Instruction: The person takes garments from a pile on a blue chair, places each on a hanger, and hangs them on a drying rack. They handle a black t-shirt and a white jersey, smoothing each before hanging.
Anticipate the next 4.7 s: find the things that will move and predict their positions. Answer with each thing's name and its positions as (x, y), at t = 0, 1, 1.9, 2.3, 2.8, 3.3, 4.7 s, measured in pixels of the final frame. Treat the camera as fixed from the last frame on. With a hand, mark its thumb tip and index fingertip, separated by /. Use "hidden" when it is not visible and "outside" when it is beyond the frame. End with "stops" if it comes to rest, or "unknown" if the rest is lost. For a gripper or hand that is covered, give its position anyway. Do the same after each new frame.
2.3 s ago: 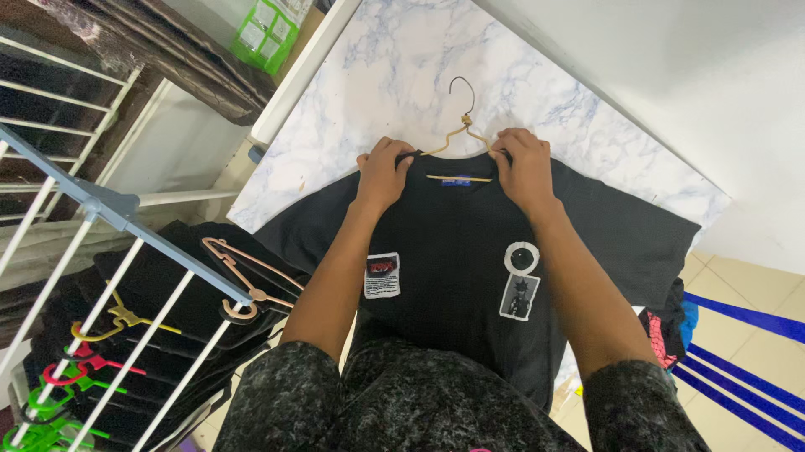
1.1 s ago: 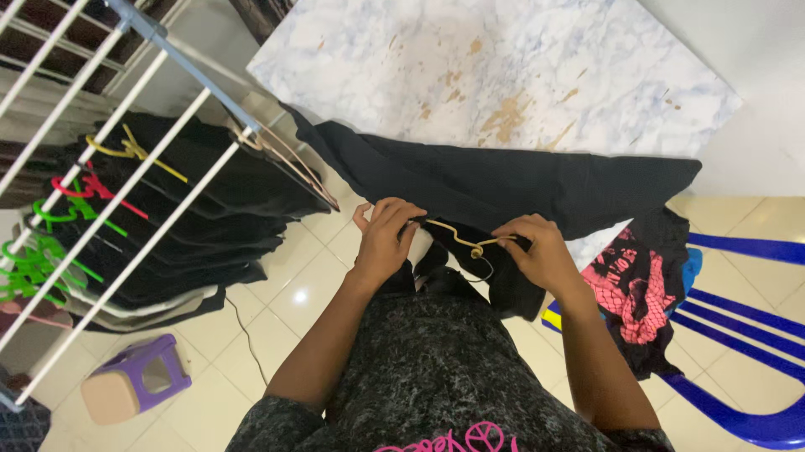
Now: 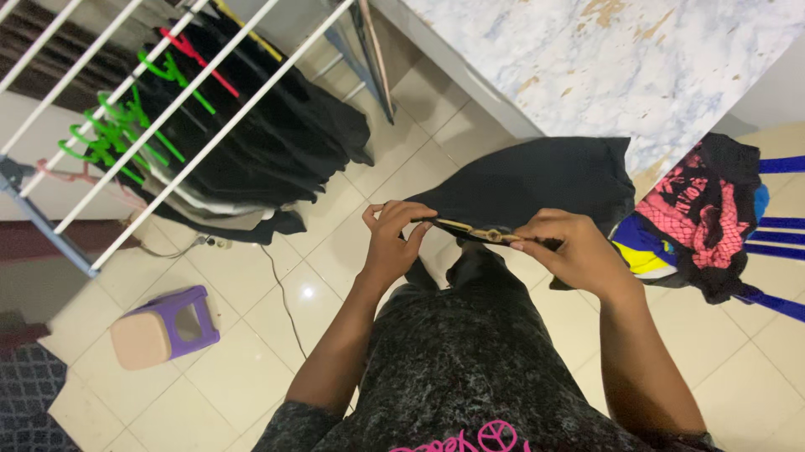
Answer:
black t-shirt with white patches: (516, 195) (391, 193) (402, 191) (412, 196) (422, 201) (424, 183) (381, 156)
gold wire hanger: (484, 234) (414, 186) (406, 184) (402, 174) (407, 172) (420, 147) (379, 107)
left hand: (429, 225)/(434, 216) (429, 211)/(424, 199) (399, 177)/(397, 166) (401, 172)/(400, 163) (412, 172)/(411, 162) (397, 173)/(382, 154) (335, 157)/(331, 143)
right hand: (514, 247)/(511, 236) (434, 208)/(434, 200) (433, 221)/(419, 187) (461, 204)/(455, 186) (442, 192)/(441, 183) (440, 163)/(439, 164) (400, 116)/(396, 115)

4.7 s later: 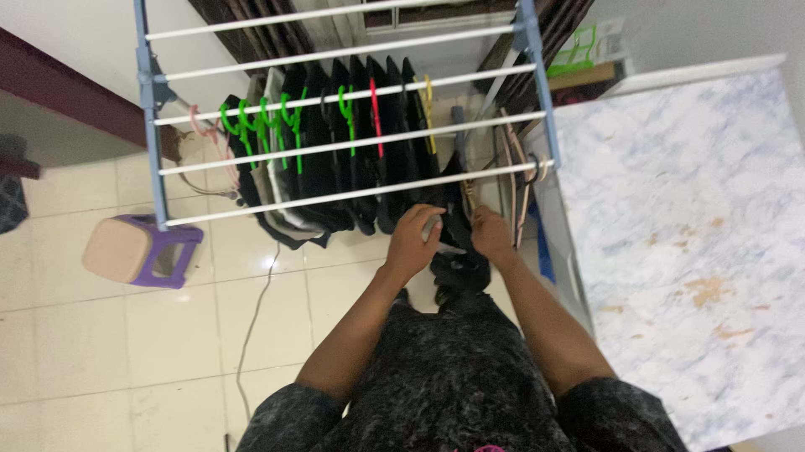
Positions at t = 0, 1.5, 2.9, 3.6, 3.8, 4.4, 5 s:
black t-shirt with white patches: (455, 239) (449, 210) (453, 198) (451, 185) (451, 183) (462, 176) (454, 176)
gold wire hanger: (469, 198) (453, 178) (459, 146) (456, 146) (455, 146) (473, 137) (458, 145)
left hand: (439, 222)/(443, 210) (452, 150)/(457, 152) (468, 147)/(469, 148) (437, 142)/(429, 118) stops
right hand: (480, 217)/(477, 214) (449, 196)/(448, 185) (457, 181)/(456, 185) (463, 177)/(460, 179) (461, 174)/(456, 171) (482, 166)/(481, 154) (475, 175)/(467, 167)

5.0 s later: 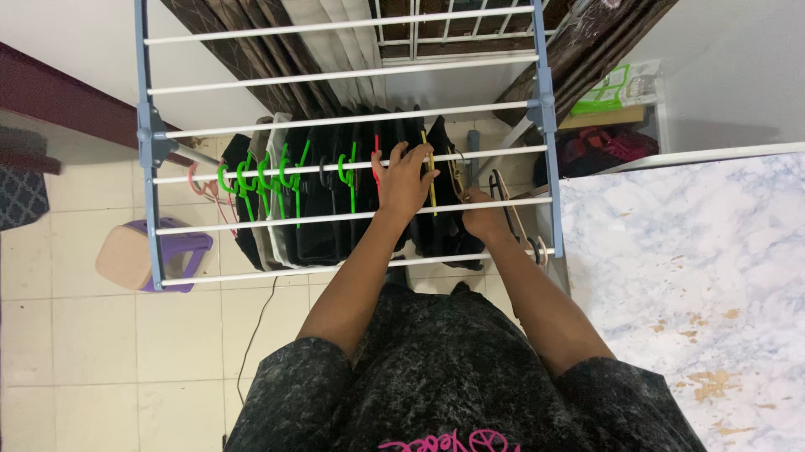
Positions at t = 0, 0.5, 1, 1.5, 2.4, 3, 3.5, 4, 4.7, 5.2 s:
gold wire hanger: (455, 177) (453, 176) (451, 173) (449, 172) (448, 173) (437, 186) stops
left hand: (436, 174)/(429, 152) (435, 172)/(428, 148) (436, 172)/(430, 146) (436, 173)/(431, 149) (434, 175)/(427, 152) (425, 191)/(404, 152) (429, 195)/(401, 158) (427, 200)/(408, 163) (433, 229)/(415, 192) (442, 276)/(437, 249)
right hand: (471, 208)/(463, 199) (456, 225)/(459, 225) (457, 174)/(457, 151) (459, 165)/(456, 150) (461, 166)/(453, 150) (454, 185)/(460, 159) (449, 199)/(457, 167) (450, 200)/(457, 171) (453, 217)/(456, 192) (485, 282)/(481, 275)

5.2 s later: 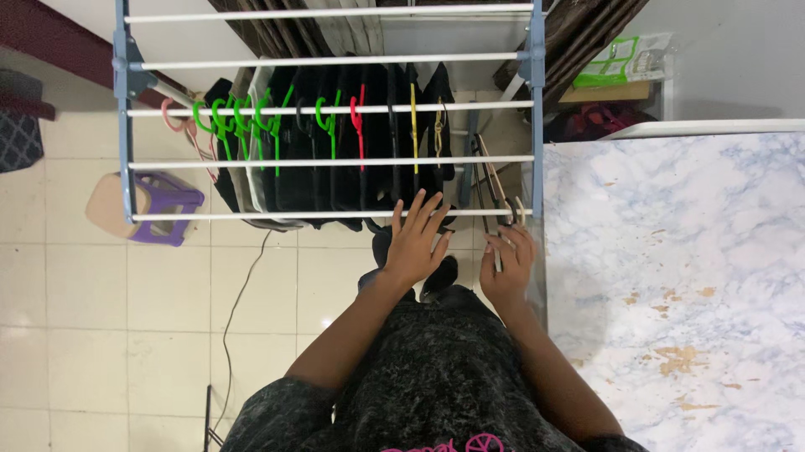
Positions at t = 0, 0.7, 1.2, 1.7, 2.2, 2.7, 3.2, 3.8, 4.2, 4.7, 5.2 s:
black plastic hanger: (493, 198) (493, 198) (503, 238) (501, 252) (494, 285) (492, 298) (502, 333) (508, 314) (539, 312) (570, 245) (581, 199)
left hand: (449, 234)/(446, 206) (447, 258)/(451, 231) (460, 274)/(468, 251) (476, 278)/(480, 249) (471, 290)/(474, 266) (455, 298)/(460, 270) (445, 294)/(455, 275) (448, 296)/(455, 291) (481, 294)/(484, 292) (507, 273)/(520, 229) (520, 226)/(531, 190)
right hand: (492, 244)/(489, 236) (507, 252)/(523, 238) (505, 246)/(512, 241) (489, 251)/(492, 246) (483, 280)/(488, 273) (493, 312)/(495, 303) (529, 328)/(521, 316) (535, 346)/(561, 341) (535, 324)/(531, 314) (561, 264)/(560, 258) (581, 219)/(588, 222)

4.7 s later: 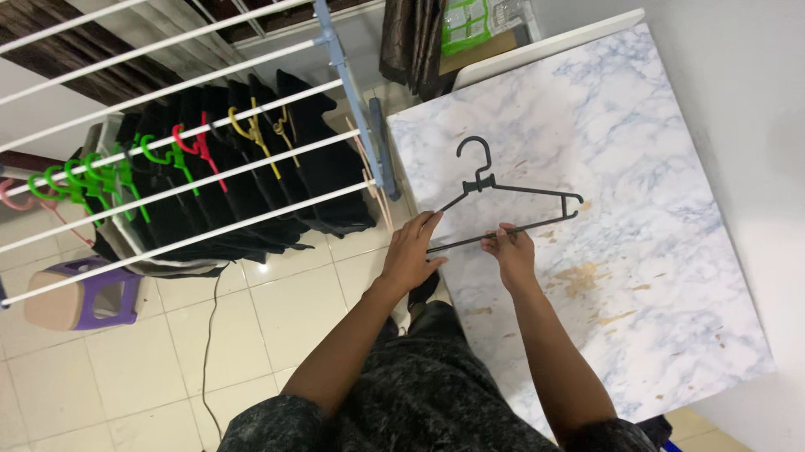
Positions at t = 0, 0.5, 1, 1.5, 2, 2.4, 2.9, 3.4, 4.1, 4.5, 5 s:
black plastic hanger: (491, 211) (488, 163) (477, 155) (477, 155) (477, 155) (477, 155) (477, 155) (477, 155) hidden hidden hidden
left hand: (443, 262)/(437, 214) (444, 209)/(439, 172) (441, 199)/(442, 164) (442, 206)/(440, 171) (441, 266)/(438, 229) (443, 310)/(441, 274) (431, 378)/(429, 340) outside outside outside outside
right hand: (501, 230)/(500, 225) (500, 180)/(511, 180) (474, 211)/(492, 182) (475, 210)/(494, 181) (462, 261)/(483, 232) (458, 312)/(478, 284) (458, 384)/(474, 355) outside outside outside outside

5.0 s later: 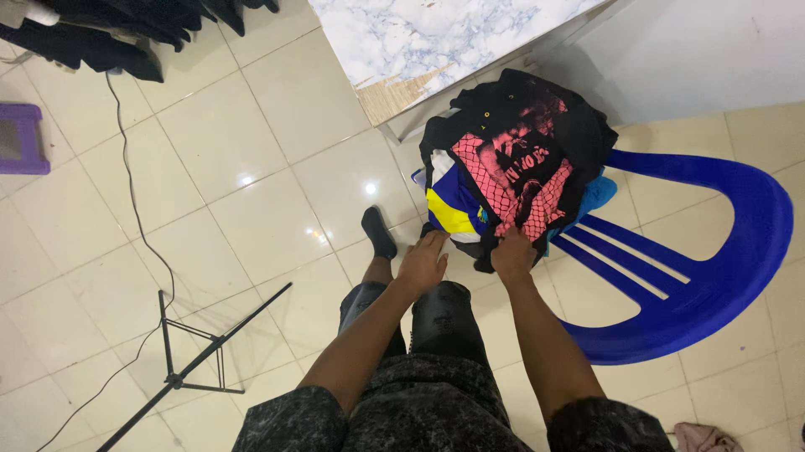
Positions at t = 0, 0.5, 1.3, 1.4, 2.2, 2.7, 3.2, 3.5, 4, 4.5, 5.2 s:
black t-shirt with pink print: (518, 161) (495, 161) (474, 171) (471, 171) (464, 176) (462, 188) (454, 185) (458, 186) (491, 193) (496, 211) (391, 203)
left hand: (445, 258)/(446, 234) (450, 265)/(454, 227) (456, 261)/(461, 236) (466, 242)/(467, 232) (445, 220)/(434, 210) (429, 276)/(425, 241) (411, 258)/(419, 253) (432, 269)/(437, 261) (440, 276)/(433, 253) (419, 272)/(405, 258) (297, 214)/(308, 207)
right hand: (500, 243)/(508, 235) (466, 239)/(469, 235) (475, 262)/(484, 240) (474, 268)/(484, 241) (522, 249)/(519, 246) (419, 296)/(418, 275) (460, 263)/(466, 237) (476, 226)/(454, 221) (579, 224)/(573, 214) (545, 230)/(565, 222) (428, 173)/(421, 157)

